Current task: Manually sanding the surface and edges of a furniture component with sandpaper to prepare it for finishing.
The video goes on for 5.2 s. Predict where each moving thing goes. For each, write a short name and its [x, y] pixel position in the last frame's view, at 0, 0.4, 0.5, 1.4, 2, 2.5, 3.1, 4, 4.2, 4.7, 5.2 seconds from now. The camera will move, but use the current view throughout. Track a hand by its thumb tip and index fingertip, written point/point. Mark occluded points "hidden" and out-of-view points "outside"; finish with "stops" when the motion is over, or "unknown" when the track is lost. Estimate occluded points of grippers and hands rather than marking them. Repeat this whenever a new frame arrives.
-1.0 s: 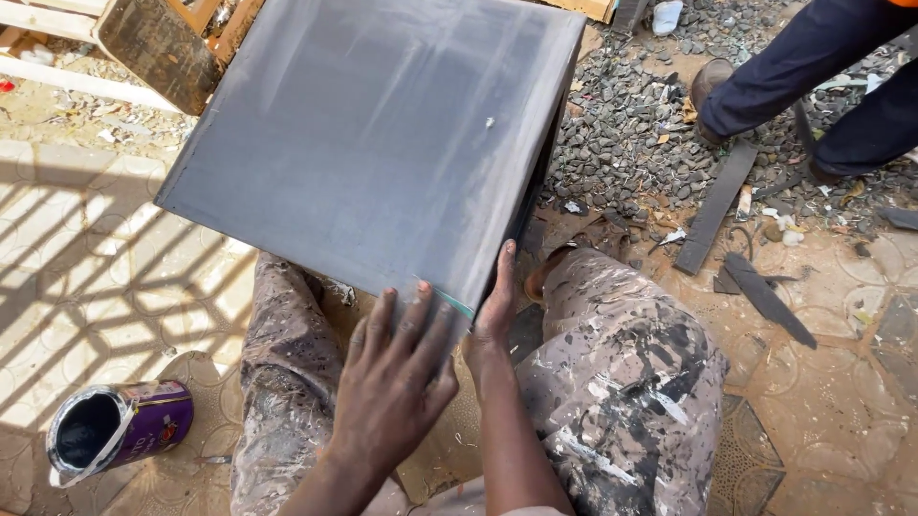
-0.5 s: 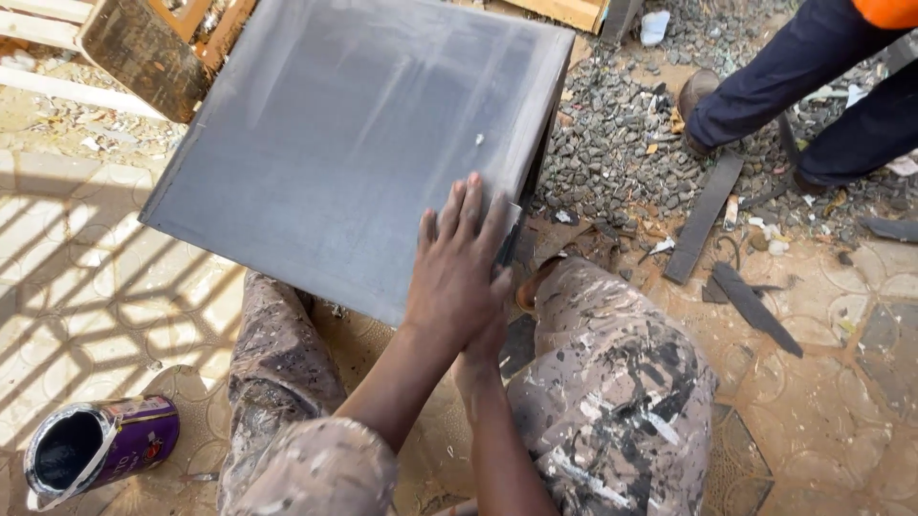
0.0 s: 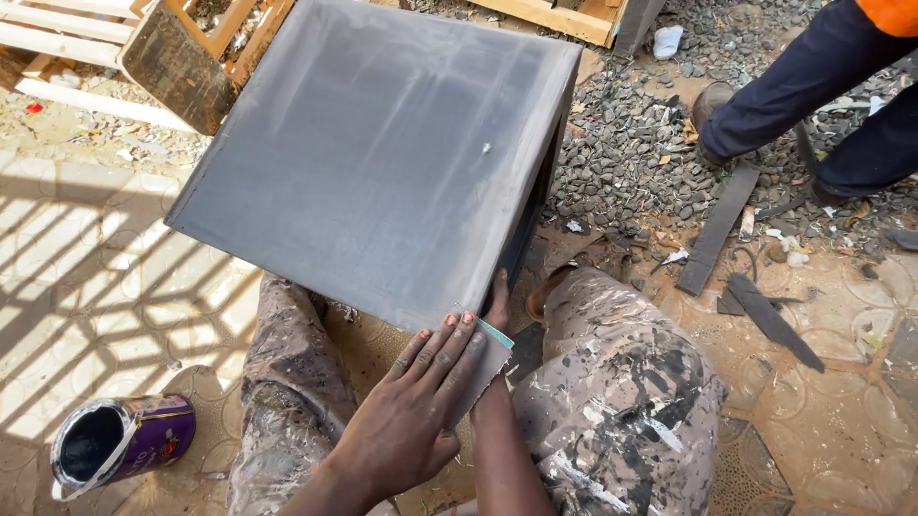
folded sandpaper sheet: [475, 367] [531, 279] [509, 308] [559, 203] [485, 360] [490, 376] [599, 151] [480, 358] [430, 439] [365, 336] [476, 422]
dark gray wooden cabinet: [382, 158] [393, 150] [384, 148] [404, 126] [388, 164] [362, 236] [338, 246] [365, 228] [388, 220] [372, 246] [379, 214]
left hand: [444, 429]/[477, 336] [527, 331]/[521, 252] [513, 358]/[506, 283] [552, 242]/[557, 168] [497, 398]/[478, 321] [513, 435]/[486, 342] [611, 193]/[595, 124] [492, 406]/[481, 317] [440, 478]/[428, 406] [402, 376]/[361, 313] [463, 448]/[475, 406]
right hand: [469, 302]/[502, 274] [474, 299]/[500, 278] [478, 298]/[499, 279] [502, 271]/[484, 262] [483, 390]/[462, 368] [511, 418]/[484, 414] [579, 228]/[563, 224] [583, 196]/[557, 201] [585, 205]/[569, 214] [403, 504]/[433, 401] [518, 155]/[578, 109]

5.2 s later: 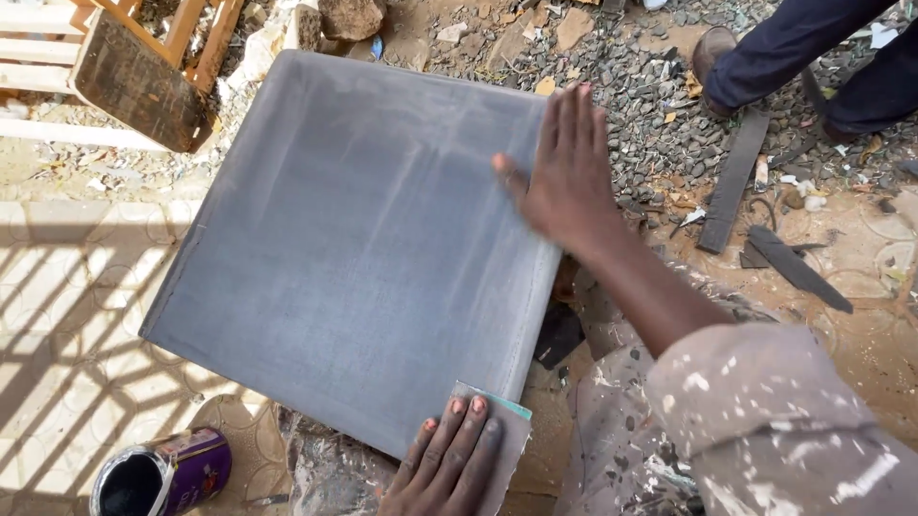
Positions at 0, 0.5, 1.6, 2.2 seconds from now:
folded sandpaper sheet: [493, 444] [449, 451] [532, 275] outside
dark gray wooden cabinet: [364, 244] [369, 281] [349, 242] [353, 332]
left hand: [484, 473]/[489, 429] [450, 508]/[443, 430] [534, 332]/[517, 243] outside
right hand: [499, 167]/[554, 109] [485, 458]/[513, 384] [577, 188]/[563, 194] outside

